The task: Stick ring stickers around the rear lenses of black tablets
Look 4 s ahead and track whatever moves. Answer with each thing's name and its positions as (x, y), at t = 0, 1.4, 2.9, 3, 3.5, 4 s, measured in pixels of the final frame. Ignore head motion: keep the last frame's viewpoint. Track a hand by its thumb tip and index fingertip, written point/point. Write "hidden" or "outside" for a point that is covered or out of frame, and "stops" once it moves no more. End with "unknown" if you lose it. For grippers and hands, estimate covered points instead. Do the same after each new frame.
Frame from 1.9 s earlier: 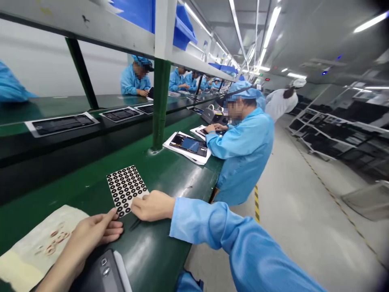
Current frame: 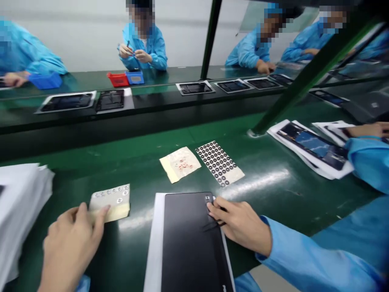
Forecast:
black tweezers: (213, 225) (221, 198) (218, 212) (220, 210) (221, 201) (219, 190)
left hand: (111, 209)/(99, 207) (115, 208)/(95, 194) (174, 207)/(172, 199) (172, 205)/(170, 198) (162, 196)/(160, 201) (166, 202)/(171, 199)
right hand: (217, 213)/(208, 209) (211, 194)/(210, 197) (212, 203)/(205, 196) (212, 203)/(205, 198) (213, 201)/(207, 197) (207, 192)/(216, 206)

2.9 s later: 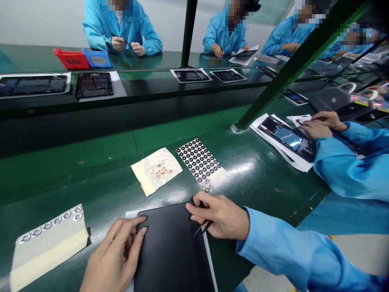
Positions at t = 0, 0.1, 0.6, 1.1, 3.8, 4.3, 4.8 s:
black tweezers: (202, 227) (204, 225) (205, 215) (202, 205) (205, 152) (229, 160) hidden
sheet of black ring stickers: (201, 165) (201, 165) (201, 165) (201, 165) (193, 151) (190, 147) (190, 147)
black tablet with white liner: (170, 251) (170, 251) (172, 268) (170, 272) hidden hidden hidden
left hand: (147, 232)/(147, 220) (146, 230)/(144, 217) (131, 221)/(130, 225) (133, 235)/(144, 222) unknown
right hand: (195, 217)/(187, 208) (195, 217)/(187, 210) (196, 215)/(190, 211) (188, 211)/(200, 223) (202, 154)/(202, 151) (227, 158)/(225, 153) (307, 166)/(302, 163)

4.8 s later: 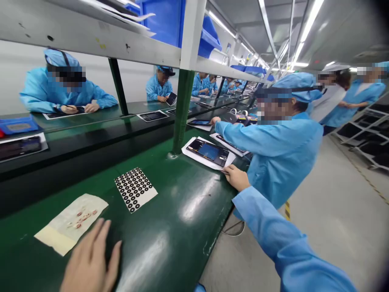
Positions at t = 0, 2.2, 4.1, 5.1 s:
black tablet with white liner: (208, 152) (203, 170) hidden (172, 211)
right hand: (225, 172)/(223, 171) (215, 166)/(216, 166) outside/(181, 288) (181, 239)/(176, 203)

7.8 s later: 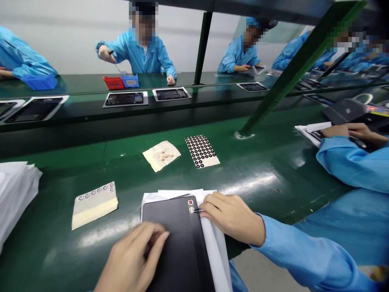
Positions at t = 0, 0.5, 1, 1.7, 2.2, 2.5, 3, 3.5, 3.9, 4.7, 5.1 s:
black tweezers: (200, 210) (198, 204) (195, 202) (207, 185) (214, 175) (203, 167) (205, 169) (208, 172) (210, 168) (206, 231) (197, 236)
sheet of black ring stickers: (202, 151) (202, 151) (202, 151) (202, 151) (202, 150) (201, 150) (207, 155) (206, 154) (206, 154) (205, 160) (205, 160)
left hand: (164, 240)/(165, 239) (186, 211)/(191, 203) (185, 201)/(191, 202) (187, 203)/(192, 201) (166, 156)/(166, 159) (165, 159)/(171, 160) (195, 161)/(197, 167) (203, 169)/(203, 170) (206, 171)/(204, 171) (177, 231)/(176, 212) (136, 220)/(139, 211)
right hand: (202, 213)/(203, 211) (202, 204)/(202, 205) (198, 201)/(201, 202) (204, 211)/(199, 205) (212, 172)/(209, 168) (205, 166)/(204, 166) (208, 171)/(206, 169) (209, 169)/(205, 170) (203, 169)/(200, 167) (199, 218)/(192, 213) (194, 219)/(188, 218)

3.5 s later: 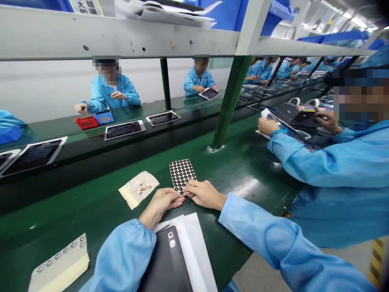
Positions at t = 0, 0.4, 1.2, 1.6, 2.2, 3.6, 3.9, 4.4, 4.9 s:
black tweezers: (187, 195) (189, 191) (188, 267) (179, 278) (115, 236) (183, 204) (182, 217) (182, 225) (179, 248)
lens cover sheet with yellow tape: (60, 265) (60, 265) (60, 265) (60, 265) (68, 270) (84, 256) (91, 254) (88, 252) (85, 264)
left hand: (182, 193)/(182, 194) (185, 195)/(183, 195) (158, 278)/(157, 253) (109, 280)/(114, 266) (73, 266)/(55, 259) (85, 277)/(94, 262) (89, 256)/(99, 242) (92, 277)/(113, 243) (136, 257)/(142, 238)
right hand: (188, 192)/(185, 193) (182, 193)/(179, 191) (180, 254)/(173, 250) (174, 257)/(169, 257) (111, 245)/(106, 245) (170, 212)/(170, 204) (170, 224)/(172, 223) (169, 233)/(169, 233) (186, 240)/(171, 240)

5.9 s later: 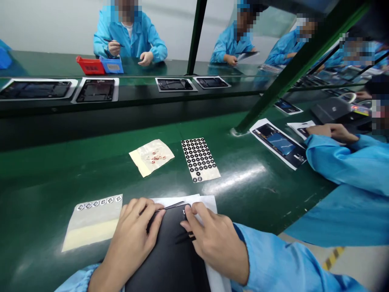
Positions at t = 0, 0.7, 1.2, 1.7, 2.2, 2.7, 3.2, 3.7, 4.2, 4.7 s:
black tweezers: (185, 237) (198, 239) (199, 235) (181, 241) (207, 204) (212, 200) (209, 200) (208, 198) (211, 202) (201, 223)
black tablet with white liner: (169, 253) (169, 253) (169, 253) (169, 253) (169, 253) (166, 251) (169, 252) (168, 252) (49, 272) hidden
left hand: (161, 213)/(164, 210) (161, 213)/(164, 210) (161, 213)/(164, 208) (162, 213)/(165, 208) (156, 217)/(160, 211) (152, 218)/(152, 218) (155, 215)/(155, 212) (145, 210)/(144, 196) unknown
right hand: (185, 223)/(182, 208) (195, 223)/(184, 212) (199, 220)/(186, 215) (184, 224)/(183, 208) (202, 202)/(198, 205) (186, 211)/(192, 216) (181, 207)/(198, 222) (184, 214)/(191, 213) (197, 211)/(197, 213) (201, 225)/(194, 221)

